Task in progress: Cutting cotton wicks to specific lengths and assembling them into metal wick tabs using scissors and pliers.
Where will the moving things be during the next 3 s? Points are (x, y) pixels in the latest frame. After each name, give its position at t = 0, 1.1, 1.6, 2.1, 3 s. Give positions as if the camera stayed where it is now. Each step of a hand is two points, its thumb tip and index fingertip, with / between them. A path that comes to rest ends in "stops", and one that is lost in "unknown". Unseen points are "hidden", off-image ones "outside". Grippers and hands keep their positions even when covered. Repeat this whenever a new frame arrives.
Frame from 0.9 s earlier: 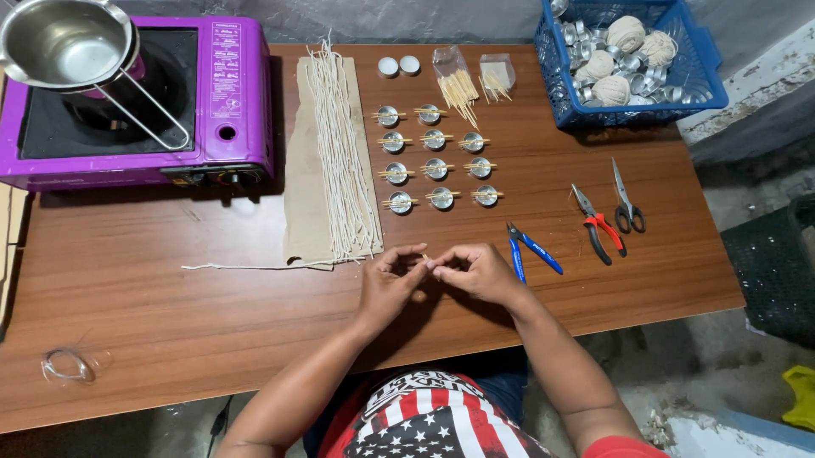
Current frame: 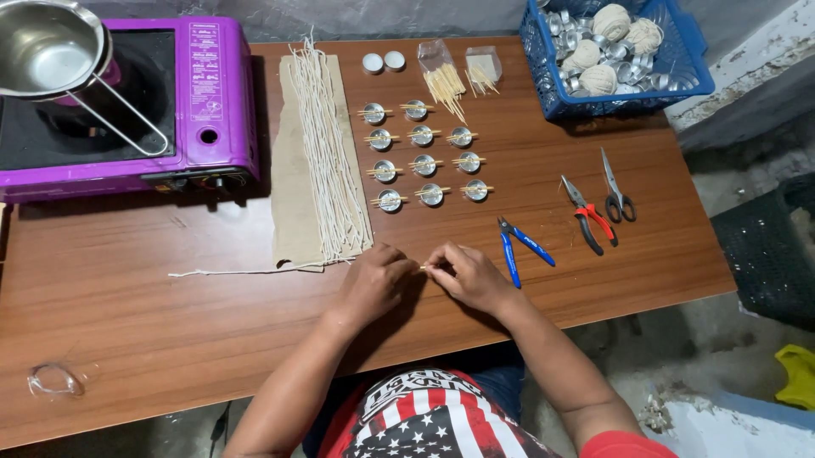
small wooden toothpicks: (423, 268) (415, 250) (418, 252) (424, 257) (423, 272)
left hand: (414, 271)/(412, 271) (408, 257)/(407, 254) (411, 260)/(410, 257) (416, 262)/(416, 259) (417, 275)/(414, 280)
right hand: (430, 269)/(431, 261) (526, 220)/(526, 226) (425, 264)/(422, 258) (424, 261)/(423, 251) (424, 278)/(422, 274)

